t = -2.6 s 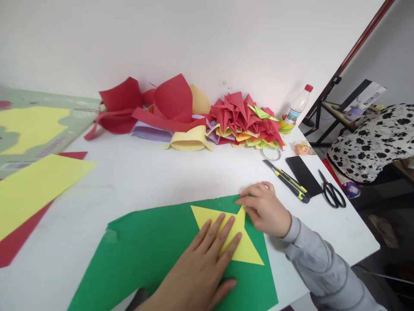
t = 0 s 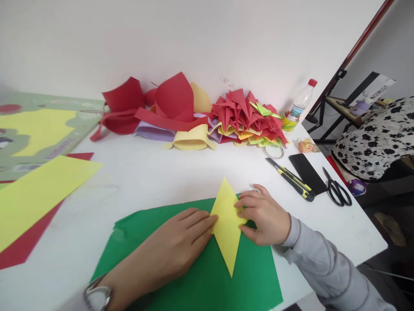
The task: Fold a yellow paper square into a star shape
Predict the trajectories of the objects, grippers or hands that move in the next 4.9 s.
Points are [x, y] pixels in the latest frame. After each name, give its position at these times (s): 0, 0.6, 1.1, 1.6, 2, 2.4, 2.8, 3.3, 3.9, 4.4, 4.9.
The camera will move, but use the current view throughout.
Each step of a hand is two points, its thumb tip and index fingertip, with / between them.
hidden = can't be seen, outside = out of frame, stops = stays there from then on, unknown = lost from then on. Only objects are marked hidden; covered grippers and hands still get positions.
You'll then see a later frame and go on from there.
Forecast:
yellow folded paper star: [228, 225] [227, 224] [215, 218] [223, 208] [225, 207] [222, 202] [223, 199] [222, 199] [217, 198] [226, 218] [228, 203]
left hand: [210, 233]/[218, 233] [202, 235]/[214, 233] [189, 214]/[206, 210] [206, 230]/[225, 223] [208, 222]/[220, 223] [214, 220]/[207, 216] [211, 213]/[206, 206] [210, 207]/[205, 203] [208, 209]/[205, 200] [226, 230]/[227, 226] [233, 205]/[236, 193]
right hand: [240, 229]/[238, 224] [240, 228]/[239, 223] [228, 246]/[229, 224] [226, 222]/[229, 219] [228, 206]/[237, 194] [229, 202]/[239, 195] [229, 202]/[238, 196] [231, 203]/[240, 202] [243, 193]/[246, 185] [231, 208]/[237, 206] [236, 197]/[236, 200]

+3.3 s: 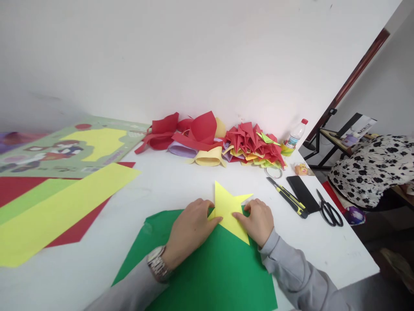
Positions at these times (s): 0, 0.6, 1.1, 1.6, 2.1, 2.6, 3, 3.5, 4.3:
yellow folded paper star: [228, 209] [224, 207] [234, 219] [235, 208] [234, 209] [236, 208] [242, 206] [246, 204] [232, 213]
left hand: [217, 215]/[214, 211] [216, 216]/[215, 208] [235, 226]/[234, 227] [240, 210]/[241, 203] [230, 201]/[235, 195] [228, 197]/[237, 194] [215, 192]/[227, 200] [205, 193]/[218, 208] [238, 217]/[233, 220]
right hand: [234, 214]/[243, 214] [247, 203]/[249, 198] [238, 211]/[242, 213] [243, 202]/[241, 208] [244, 201]/[238, 204] [244, 201]/[241, 195] [250, 197]/[244, 195] [253, 195]/[247, 193] [242, 207]/[233, 201]

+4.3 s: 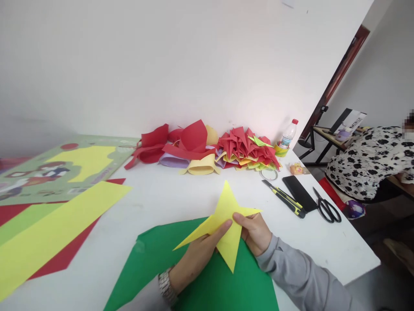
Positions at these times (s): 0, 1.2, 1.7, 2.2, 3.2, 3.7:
yellow folded paper star: [227, 221] [201, 200] [186, 194] [173, 191] [172, 190] [170, 189]
black scissors: [325, 206] [323, 203] [259, 207] [223, 236] [216, 243] [212, 246]
left hand: [234, 225]/[229, 228] [202, 201]/[204, 206] [188, 193]/[194, 188] [172, 188]/[178, 186] stops
right hand: [235, 214]/[228, 208] [326, 206]/[329, 199] [262, 202]/[255, 213] [227, 247]/[220, 249] unknown

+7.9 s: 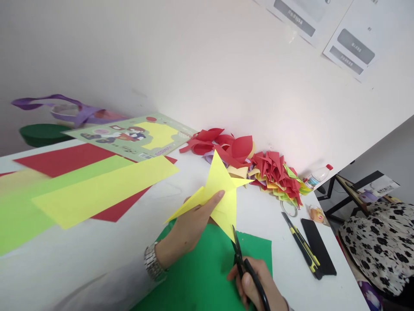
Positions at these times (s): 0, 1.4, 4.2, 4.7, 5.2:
yellow folded paper star: [222, 193] [222, 193] [228, 200] stops
left hand: [226, 192]/[224, 192] [226, 191]/[225, 193] [230, 203]/[226, 205] stops

